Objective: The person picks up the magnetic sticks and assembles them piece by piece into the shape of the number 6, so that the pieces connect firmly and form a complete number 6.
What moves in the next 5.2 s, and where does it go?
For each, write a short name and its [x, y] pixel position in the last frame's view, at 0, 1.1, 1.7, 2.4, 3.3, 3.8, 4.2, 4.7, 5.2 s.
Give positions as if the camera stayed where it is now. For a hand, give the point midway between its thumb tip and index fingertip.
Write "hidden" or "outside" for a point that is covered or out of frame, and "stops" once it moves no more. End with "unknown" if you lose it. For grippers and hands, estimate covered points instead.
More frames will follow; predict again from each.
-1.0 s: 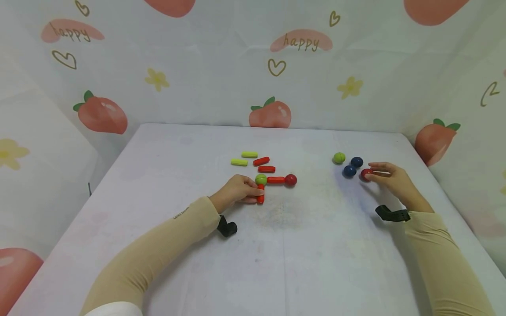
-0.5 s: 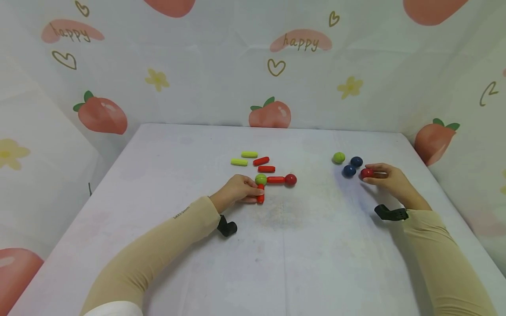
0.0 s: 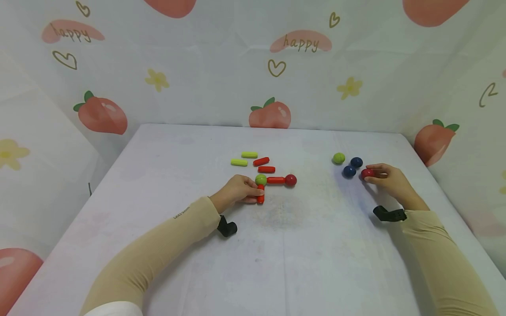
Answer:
red magnetic ball: [367, 175] [339, 163] [302, 180] [275, 202] [263, 208] stops
right hand: [364, 172] [338, 163] [300, 180] [272, 204] [261, 209] stops

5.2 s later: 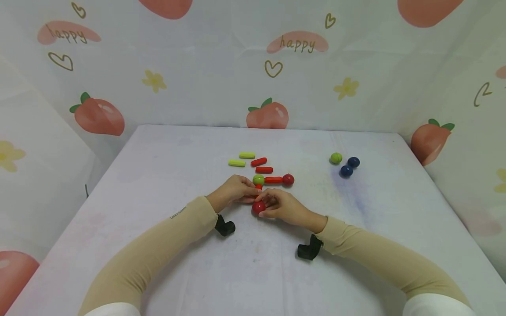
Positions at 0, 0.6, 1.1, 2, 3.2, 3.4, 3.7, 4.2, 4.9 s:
yellow magnetic stick: [236, 163] [236, 163] [236, 163] [238, 163] [240, 167] [238, 174] [237, 187] [246, 214] [253, 230]
left hand: [258, 191] [249, 182] [234, 154] [237, 164] [239, 167] [238, 173] [237, 186] [245, 216] [252, 230]

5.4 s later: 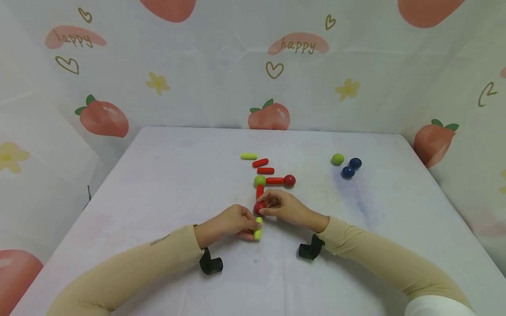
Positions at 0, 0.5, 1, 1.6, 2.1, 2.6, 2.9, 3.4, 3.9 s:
right hand: [256, 209] [256, 208] [256, 208] [255, 207] [268, 195] [306, 165] [327, 156] [346, 157] [346, 164]

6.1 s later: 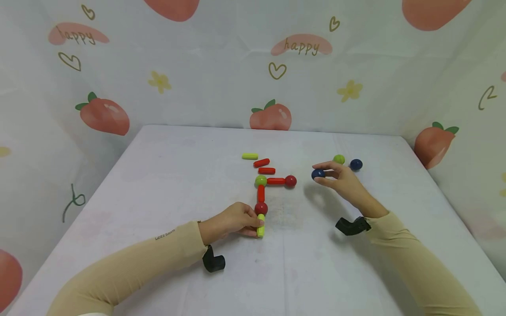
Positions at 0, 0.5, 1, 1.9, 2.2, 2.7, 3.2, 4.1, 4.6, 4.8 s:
dark blue magnetic ball: [318, 175] [300, 186] [281, 205] [263, 240] [262, 242] stops
right hand: [313, 174] [295, 186] [277, 207] [259, 244] [258, 247] [256, 248] [256, 248] [263, 241] [274, 213] [280, 200]

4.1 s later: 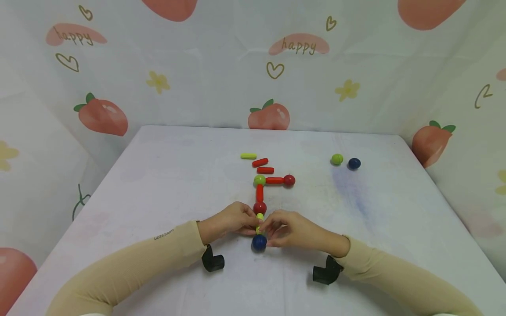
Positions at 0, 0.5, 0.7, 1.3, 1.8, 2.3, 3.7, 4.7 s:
red magnetic stick: [265, 170] [265, 170] [265, 170] [265, 170] [265, 170] [265, 170] [271, 154] [274, 187]
right hand: [262, 240] [273, 212] [279, 199] [286, 167] [270, 157] [263, 164] [268, 157] [271, 189]

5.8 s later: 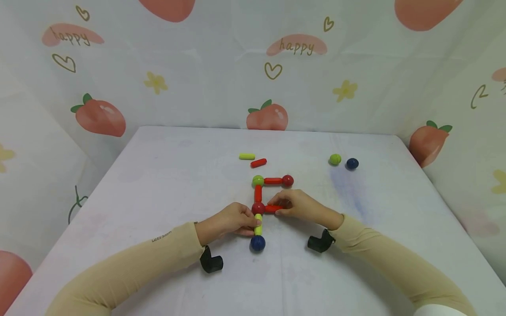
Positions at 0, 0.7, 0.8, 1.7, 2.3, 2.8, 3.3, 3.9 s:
right hand: [270, 211] [269, 211] [269, 211] [300, 175] [336, 150] [351, 154] [348, 160] [348, 161]

